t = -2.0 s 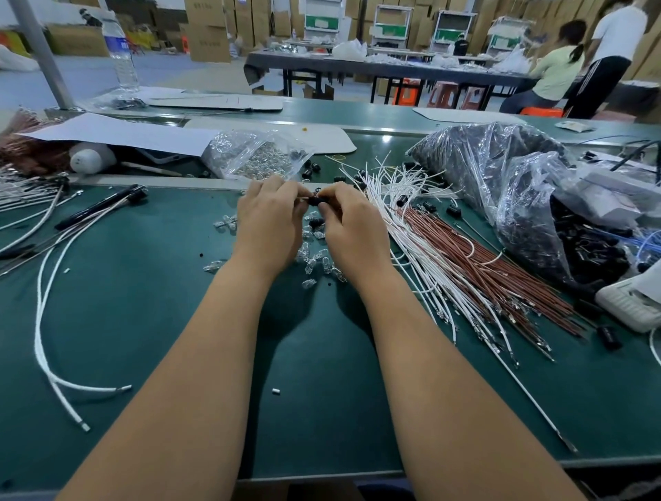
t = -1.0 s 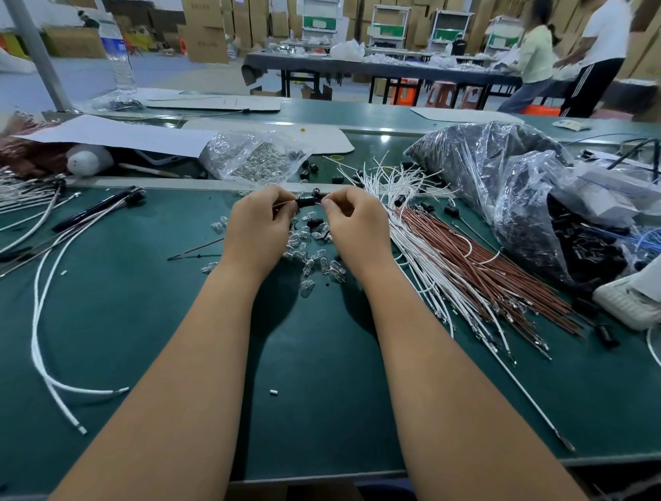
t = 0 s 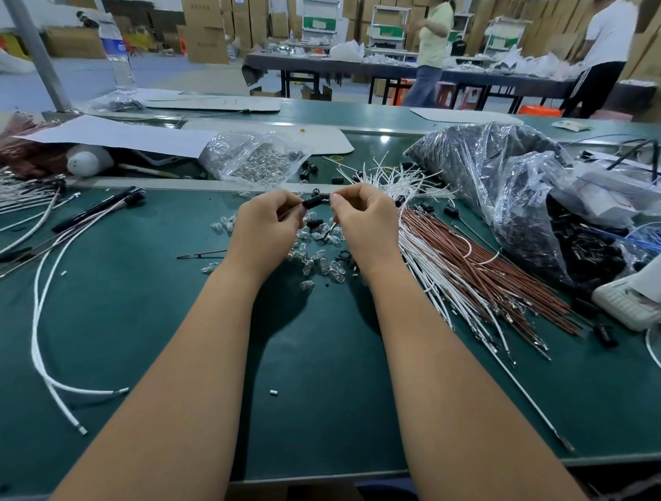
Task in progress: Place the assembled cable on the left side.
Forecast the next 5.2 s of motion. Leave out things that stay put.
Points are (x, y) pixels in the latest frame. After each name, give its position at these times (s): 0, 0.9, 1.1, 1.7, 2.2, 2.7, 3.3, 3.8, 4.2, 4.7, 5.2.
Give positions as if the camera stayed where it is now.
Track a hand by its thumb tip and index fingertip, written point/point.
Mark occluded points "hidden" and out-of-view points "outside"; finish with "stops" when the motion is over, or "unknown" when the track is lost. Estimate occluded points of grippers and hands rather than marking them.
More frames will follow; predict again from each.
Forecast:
black socket with white and brown wires: (313, 201) (318, 200) (317, 199) (316, 199) (296, 199) (306, 200) (312, 205) stops
left hand: (300, 208)/(303, 212) (304, 205)/(307, 216) (305, 205)/(309, 215) (306, 209)/(313, 204) (277, 203)/(284, 199) (296, 204)/(299, 215) (301, 206)/(308, 216) stops
right hand: (334, 197)/(330, 199) (336, 205)/(330, 201) (330, 212)/(324, 207) (322, 200)/(327, 199) (287, 249)/(294, 241) (322, 207)/(321, 210) (332, 196)/(327, 192) (334, 203)/(326, 198) (329, 204)/(325, 203) (328, 206)/(323, 203) (328, 200)/(323, 201)

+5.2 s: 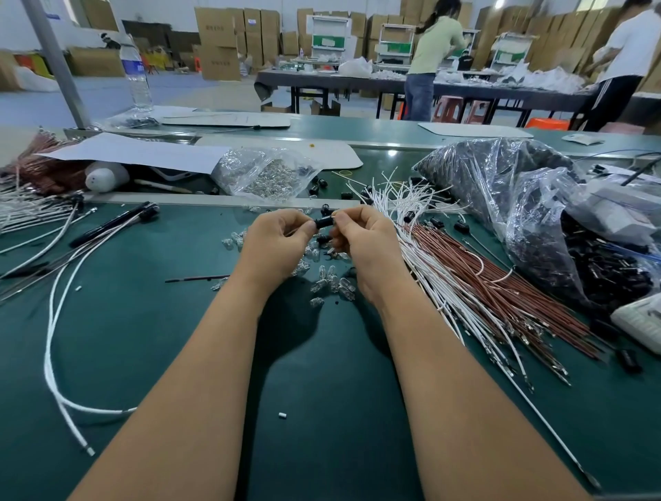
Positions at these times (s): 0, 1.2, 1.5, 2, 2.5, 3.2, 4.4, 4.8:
black socket with white and brown wires: (323, 222) (313, 201) (333, 210) (330, 220) (335, 218) (333, 221) (341, 206) (304, 204)
left hand: (312, 222)/(317, 234) (304, 208)/(312, 202) (319, 219)/(319, 220) (317, 223)/(320, 225) (318, 222)/(318, 224) (316, 226)/(320, 227) (308, 220)/(313, 220) (300, 210)/(316, 204)
right hand: (338, 217)/(333, 218) (328, 217)/(325, 208) (331, 211)/(331, 210) (330, 220)/(327, 221) (335, 217)/(332, 220) (328, 222)/(331, 223) (332, 209)/(337, 209) (314, 223)/(314, 205)

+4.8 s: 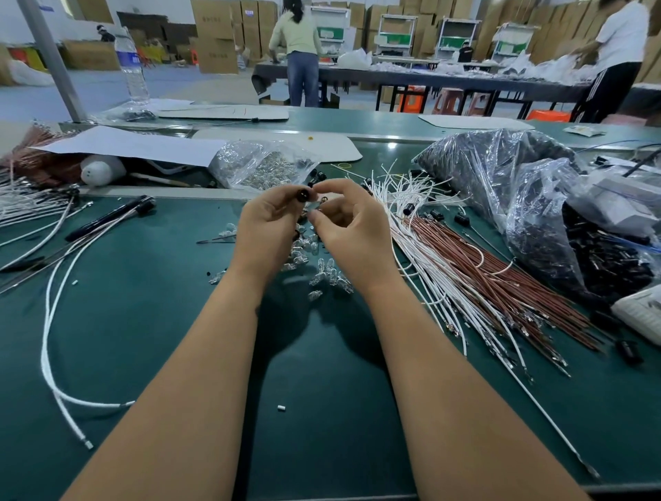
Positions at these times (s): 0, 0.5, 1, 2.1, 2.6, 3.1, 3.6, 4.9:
black socket with white and brown wires: (303, 195) (315, 205) (322, 218) (320, 223) (329, 216) (324, 226) (325, 220) (316, 213)
left hand: (298, 201)/(315, 195) (308, 214)/(317, 212) (309, 224)/(318, 225) (309, 221)/(315, 226) (320, 219)/(321, 225) (315, 230)/(318, 231) (317, 225)/(318, 223) (303, 215)/(311, 216)
right hand: (312, 214)/(313, 196) (338, 197)/(340, 198) (339, 204)/(337, 205) (333, 221)/(331, 225) (341, 206)/(341, 210) (334, 219)/(340, 224) (337, 211)/(339, 216) (340, 203)/(340, 207)

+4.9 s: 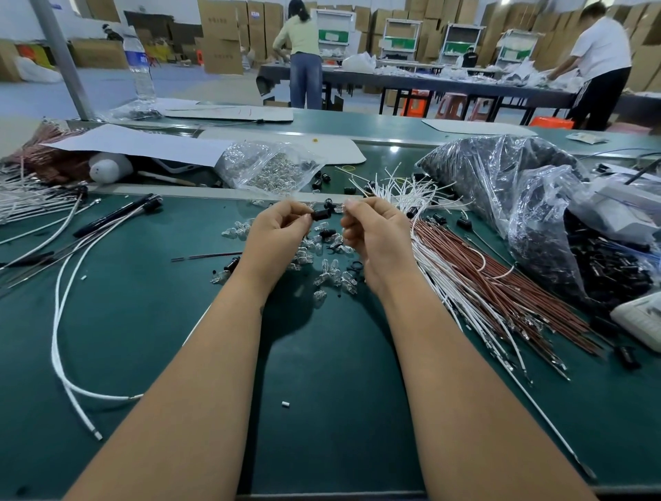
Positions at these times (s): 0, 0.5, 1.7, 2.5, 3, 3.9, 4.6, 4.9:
black socket with white and brown wires: (320, 215) (324, 221) (331, 224) (328, 221) stops
left hand: (307, 216)/(315, 218) (312, 218)/(318, 224) (325, 225)/(324, 228) (322, 218)/(324, 225) (321, 217)/(326, 222) (316, 219)/(321, 220) stops
right hand: (344, 206)/(345, 209) (341, 212)/(344, 215) (342, 218)/(340, 220) (337, 213)/(335, 216) (345, 207)/(338, 212) (347, 206)/(345, 213) (336, 214)/(337, 222) (340, 214)/(336, 218)

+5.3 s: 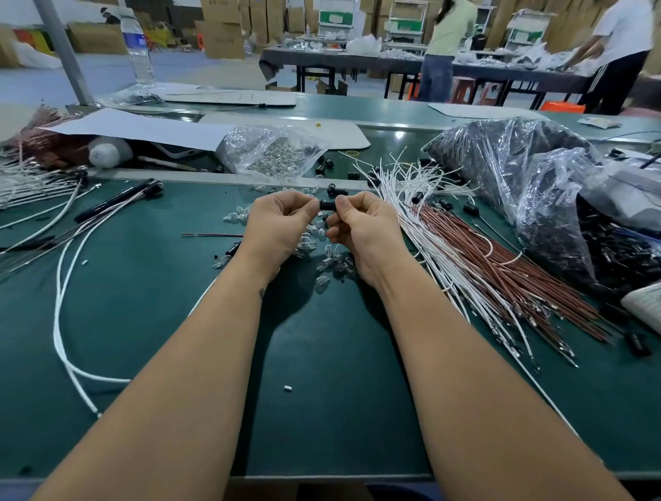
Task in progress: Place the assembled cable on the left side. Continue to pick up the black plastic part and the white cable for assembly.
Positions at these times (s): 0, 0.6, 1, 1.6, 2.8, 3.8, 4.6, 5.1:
black socket with white and brown wires: (327, 206) (327, 189) (245, 146) (158, 203) stops
white cable: hidden hidden hidden (406, 222) (364, 194) (315, 205) (332, 205) (358, 201)
left hand: (320, 204)/(322, 207) (310, 185)/(316, 194) (190, 142)/(196, 147) (290, 182)/(295, 162) (326, 188)/(330, 194) (310, 187)/(311, 213) (295, 203)/(310, 192) (307, 192)/(311, 181)
right hand: (337, 200)/(338, 208) (339, 190)/(340, 193) (338, 197)/(337, 186) (409, 227)/(410, 218) (391, 192)/(382, 158) (323, 205)/(317, 204) (339, 202)/(332, 201) (350, 198)/(347, 200)

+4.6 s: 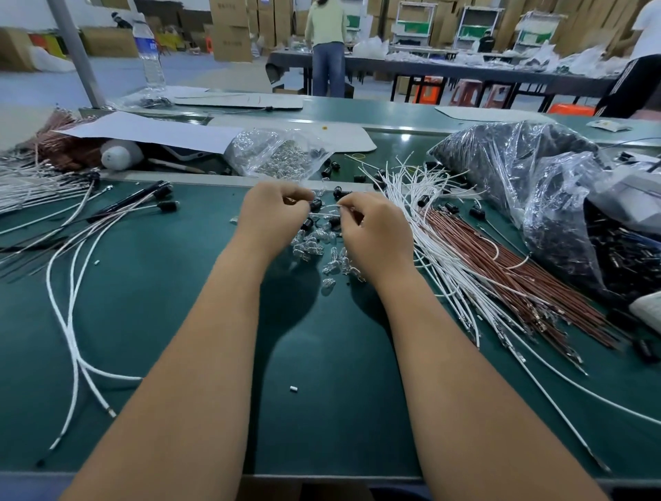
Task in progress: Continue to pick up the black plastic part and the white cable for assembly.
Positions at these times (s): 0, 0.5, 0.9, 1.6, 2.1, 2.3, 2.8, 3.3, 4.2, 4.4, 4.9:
white cable: (338, 208) (364, 204) (359, 211) (350, 204) (342, 213) (329, 205) (325, 188) (307, 188) (314, 197) (337, 196) (344, 195)
black plastic socket: (315, 206) (317, 198) (327, 200) (339, 201) (339, 208) (339, 204) (346, 194) (347, 196) (332, 200) (321, 196) (330, 200)
left hand: (301, 205)/(317, 195) (314, 195)/(317, 184) (323, 195)/(325, 190) (331, 209)/(337, 194) (328, 205)/(331, 210) (314, 195)/(319, 202) (291, 185)/(308, 158) (249, 187)/(255, 180) (318, 198)/(329, 195) (307, 194)/(314, 194) (320, 198)/(323, 198)
right hand: (345, 205)/(338, 204) (356, 201)/(352, 203) (346, 203)/(344, 205) (356, 205)/(359, 173) (350, 197)/(346, 186) (344, 204)/(341, 198) (362, 199)/(356, 194) (372, 207)/(366, 198) (338, 205)/(336, 197) (347, 201)/(347, 200) (360, 190)/(353, 198)

